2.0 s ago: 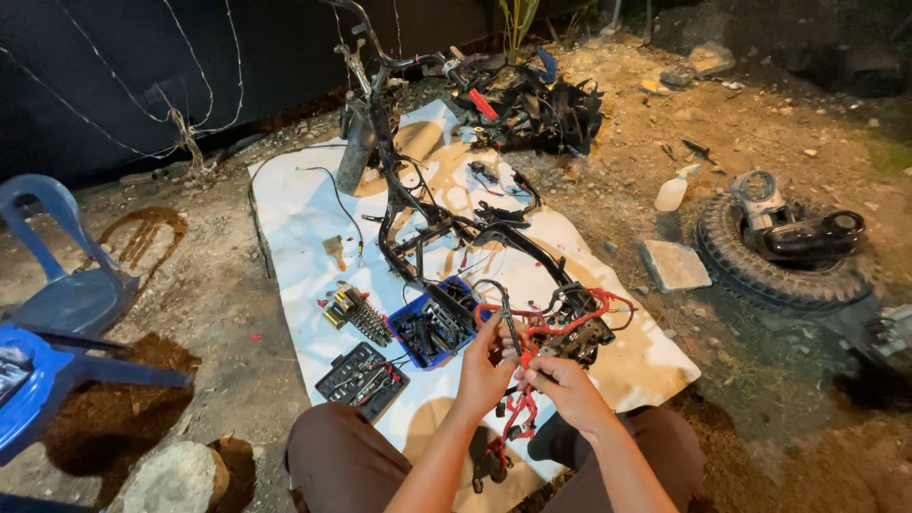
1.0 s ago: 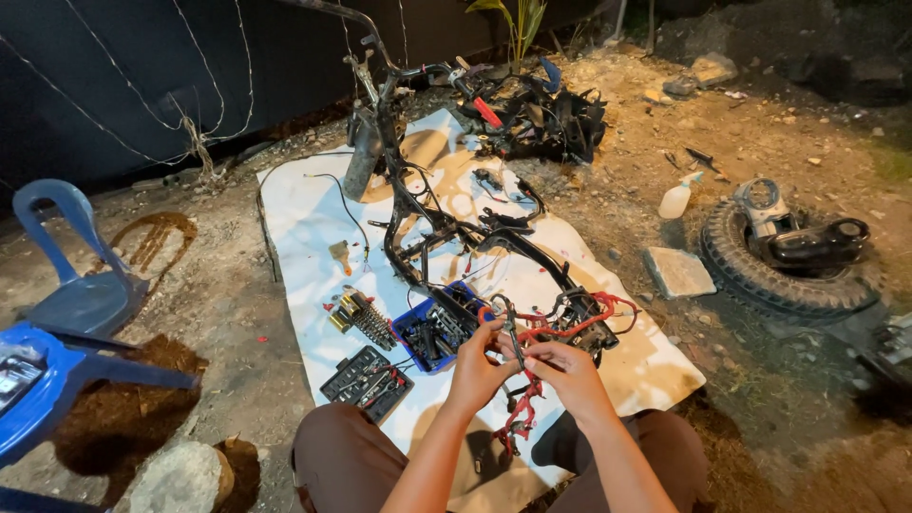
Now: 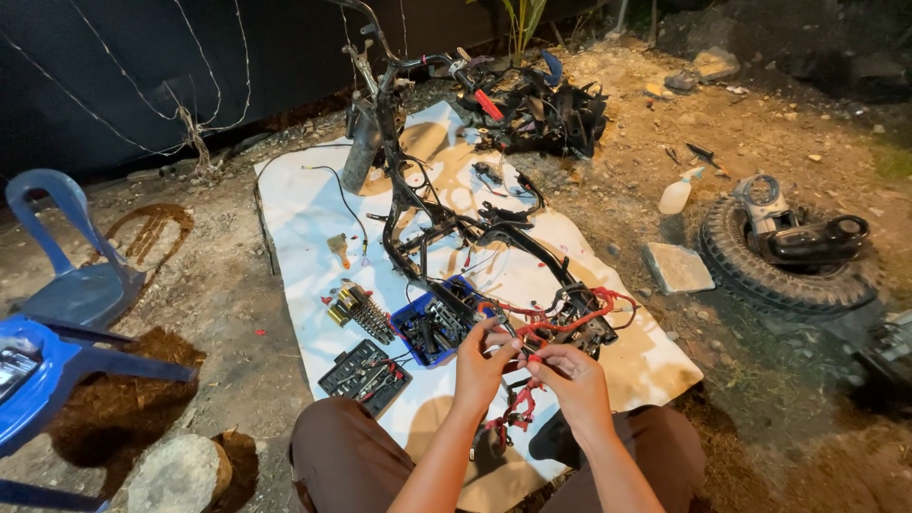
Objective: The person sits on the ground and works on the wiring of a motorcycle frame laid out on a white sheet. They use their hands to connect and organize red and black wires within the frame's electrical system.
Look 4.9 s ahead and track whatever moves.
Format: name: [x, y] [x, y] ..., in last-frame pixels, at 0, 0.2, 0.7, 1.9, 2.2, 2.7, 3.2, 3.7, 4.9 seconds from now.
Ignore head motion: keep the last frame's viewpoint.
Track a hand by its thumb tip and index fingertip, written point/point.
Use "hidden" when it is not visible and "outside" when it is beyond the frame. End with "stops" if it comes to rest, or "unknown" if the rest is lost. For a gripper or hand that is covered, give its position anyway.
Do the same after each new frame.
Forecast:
left hand: [515, 341]/[500, 320] [515, 345]/[499, 315] [520, 358]/[503, 312] [526, 368]/[521, 317] [521, 354]/[515, 316] [528, 346]/[521, 341] [515, 348]/[513, 337] [514, 345]/[511, 343] [554, 357]/[538, 344]
right hand: [532, 366]/[537, 357] [537, 366]/[537, 352] [544, 373]/[547, 346] [536, 335]/[539, 321] [536, 336]/[537, 323] [537, 335]/[536, 324] [549, 319]/[551, 310] [541, 321]/[542, 316] [540, 319]/[543, 314]

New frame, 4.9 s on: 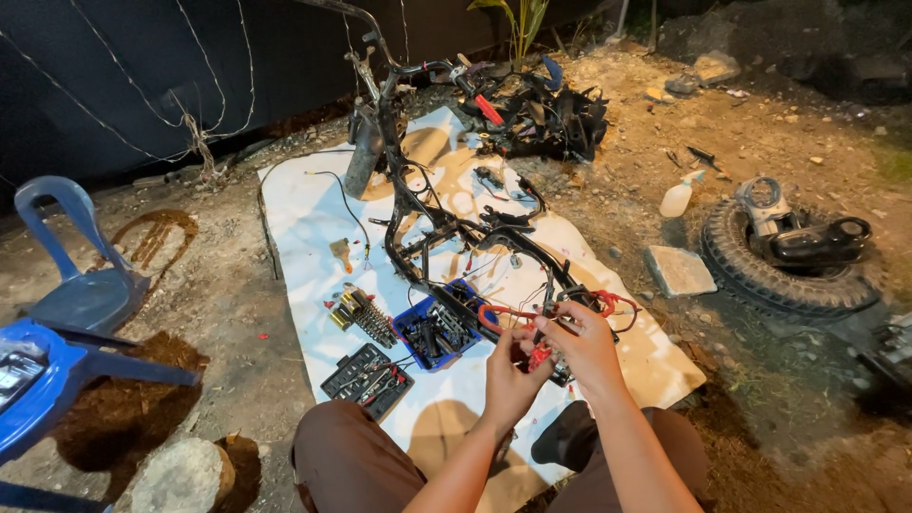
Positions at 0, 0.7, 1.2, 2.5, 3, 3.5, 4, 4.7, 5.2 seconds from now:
left hand: [554, 357]/[538, 344] [522, 333]/[520, 330] [551, 332]/[546, 320] [578, 357]/[558, 347] [551, 354]/[548, 337] [526, 331]/[530, 333] [547, 331]/[541, 321] [540, 331]/[545, 337] [577, 367]/[567, 345]
right hand: [540, 319]/[543, 315] [545, 324]/[543, 314] [560, 315]/[560, 312] stops

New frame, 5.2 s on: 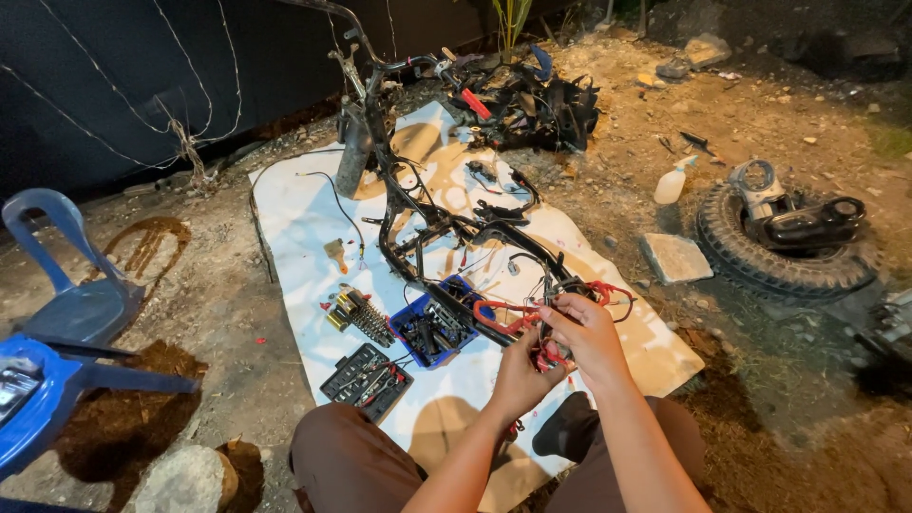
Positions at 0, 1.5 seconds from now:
left hand: [570, 367]/[559, 345] [527, 347]/[518, 343]

